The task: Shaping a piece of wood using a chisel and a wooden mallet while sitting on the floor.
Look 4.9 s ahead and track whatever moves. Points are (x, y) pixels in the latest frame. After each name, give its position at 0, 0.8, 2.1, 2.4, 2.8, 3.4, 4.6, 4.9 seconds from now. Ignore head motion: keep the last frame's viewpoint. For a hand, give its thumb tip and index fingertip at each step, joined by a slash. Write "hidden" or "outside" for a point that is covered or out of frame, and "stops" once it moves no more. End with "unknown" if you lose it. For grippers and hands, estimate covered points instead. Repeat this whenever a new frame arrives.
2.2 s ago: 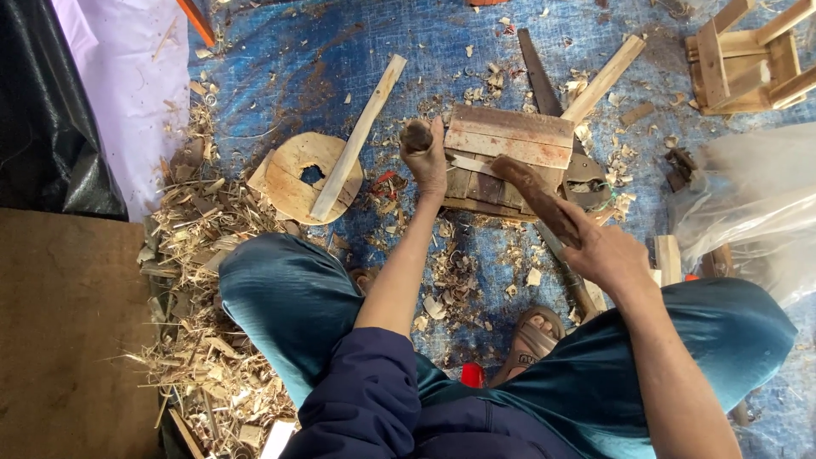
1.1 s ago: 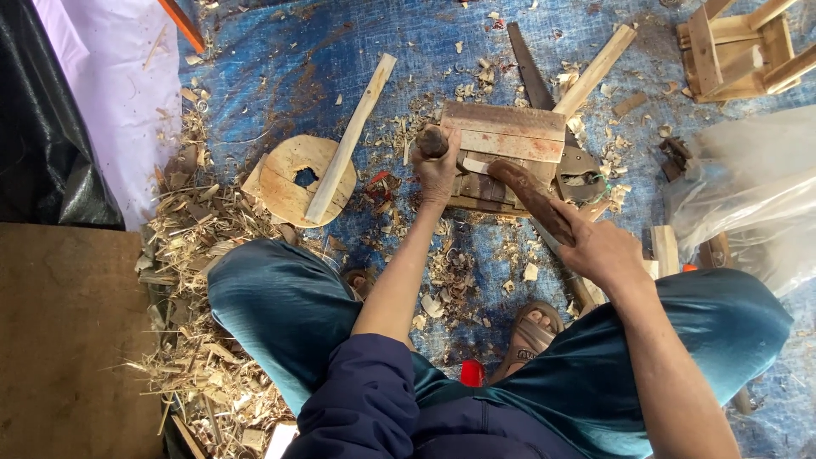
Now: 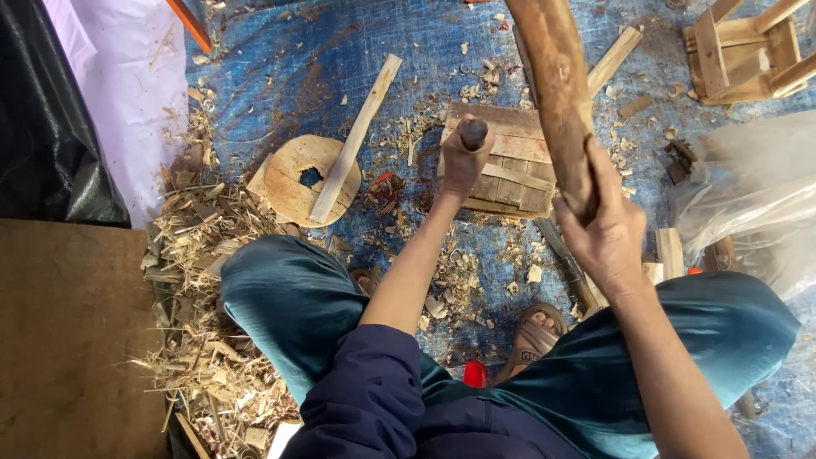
wooden-handled chisel: (469, 142) (471, 144) (447, 146) (447, 146) (465, 144) (463, 137) (474, 111) (517, 103)
wooden club mallet: (561, 96) (544, 209) (540, 190) (539, 190) (534, 135) (569, 95) (555, 205) (549, 200)
left hand: (497, 129)/(485, 143) (491, 145)/(483, 149) (470, 126)/(465, 138) (468, 127)/(464, 135) (488, 129)/(481, 137) (485, 125)/(481, 127) (497, 107)/(488, 101) (530, 115)/(529, 101)
right hand: (559, 199)/(585, 140) (580, 257)/(562, 216) (565, 247)/(566, 199) (566, 248)/(566, 200) (564, 220)/(574, 154) (554, 198)/(588, 131) (593, 262)/(576, 217) (581, 261)/(566, 217)

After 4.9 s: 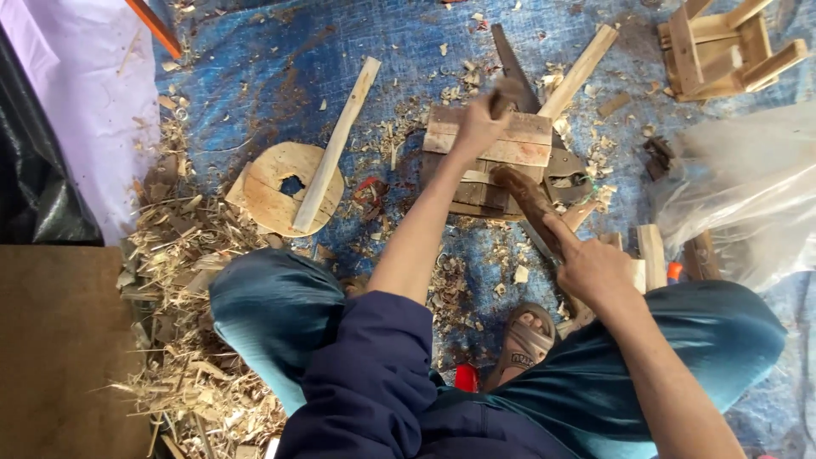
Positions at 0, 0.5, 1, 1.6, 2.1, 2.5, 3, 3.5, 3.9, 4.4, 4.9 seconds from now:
wooden-handled chisel: (497, 106) (506, 165) (414, 149) (441, 145) (425, 149) (441, 157) (449, 157) (413, 169) (430, 162) (450, 215) (447, 223)
wooden club mallet: (532, 205) (544, 215) (534, 217) (531, 212) (529, 212) (526, 216) (522, 218) (524, 216) (524, 214) (507, 221) (508, 221)
left hand: (510, 118)/(509, 104) (523, 177)/(524, 158) (429, 122)/(422, 133) (466, 132)/(454, 143) (443, 126)/(436, 138) (467, 138)/(457, 161) (473, 145)/(464, 155) (411, 137)/(410, 150) (446, 143)/(441, 155) (478, 190)/(472, 201) (473, 208)/(460, 210)
right hand: (566, 266)/(549, 222) (572, 267)/(555, 222) (561, 270)/(552, 227) (553, 270)/(545, 227) (555, 270)/(545, 226) (554, 267)/(543, 225) (552, 275)/(543, 231) (551, 274)/(541, 229) (550, 273)/(543, 228) (544, 268)/(529, 226) (536, 268)/(526, 227)

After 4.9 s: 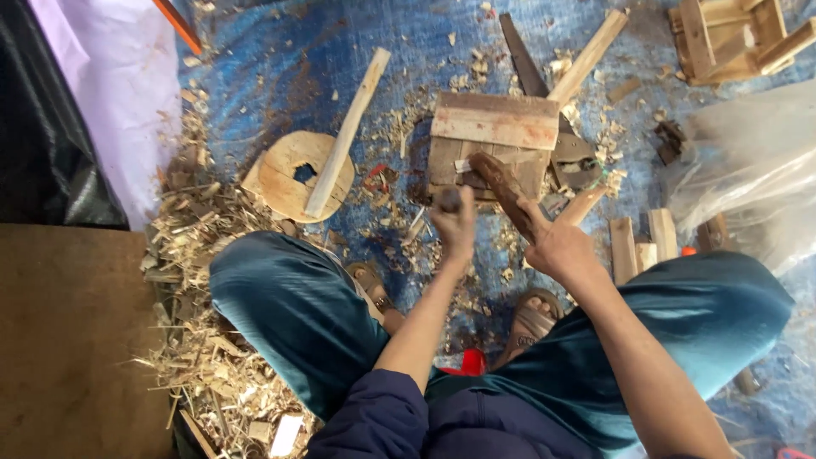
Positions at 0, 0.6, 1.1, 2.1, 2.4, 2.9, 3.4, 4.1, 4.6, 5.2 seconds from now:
wooden-handled chisel: (450, 205) (443, 177) (450, 183) (441, 205) (412, 202) (419, 198) (422, 191) (423, 184) (447, 177) (450, 199)
wooden club mallet: (505, 194) (517, 147) (535, 114) (535, 119) (538, 118) (533, 129) stops
short thin pale wood strip: (465, 166) (475, 159) (482, 154) (478, 183) (454, 170) (438, 179) (452, 175) (459, 153) (472, 144) (468, 149)
left hand: (475, 190)/(463, 192) (451, 178)/(446, 180) (455, 179)/(449, 179) (456, 198)/(449, 195) (427, 188)/(423, 187) (429, 163)/(428, 160) (438, 157)/(432, 156) (439, 152)/(433, 156) (477, 167)/(462, 167) (471, 173)/(464, 171)
right hand: (535, 244)/(525, 205) (533, 203)/(539, 159) (544, 168)/(563, 134) (522, 187)/(536, 139) (512, 165)/(518, 132) (475, 188)/(490, 203) (482, 186)/(489, 206) (484, 171)/(481, 189) (497, 165)/(490, 182) (491, 169)/(485, 191)

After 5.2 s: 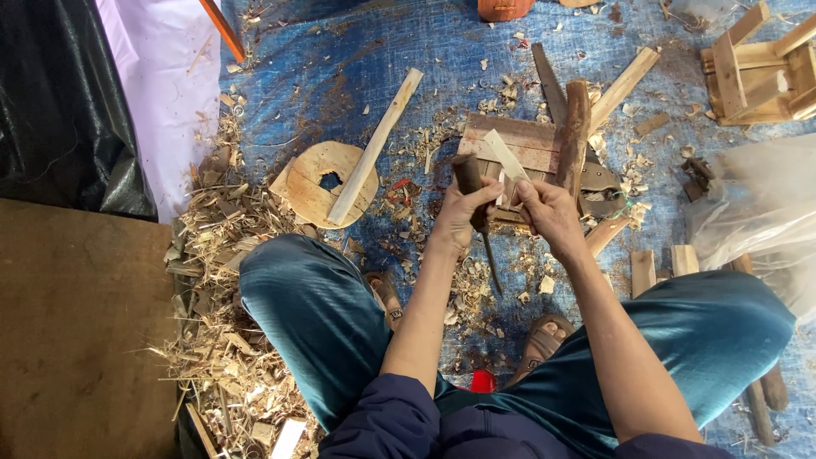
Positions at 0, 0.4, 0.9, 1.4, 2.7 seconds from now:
wooden-handled chisel: (477, 210) (457, 213) (430, 219) (417, 195) (425, 175)
wooden club mallet: (574, 143) (574, 143) (574, 143) (567, 139) (612, 121)
short thin pale wood strip: (507, 161) (492, 172) (482, 184) stops
left hand: (501, 185)/(493, 183) (486, 205)/(478, 198) (452, 198)/(447, 201) (438, 174)/(434, 181) (453, 154)/(445, 165)
right hand: (521, 182)/(513, 204) (511, 183)/(514, 196) (508, 188)/(502, 183) (544, 163)/(562, 139) (618, 191)/(623, 171)

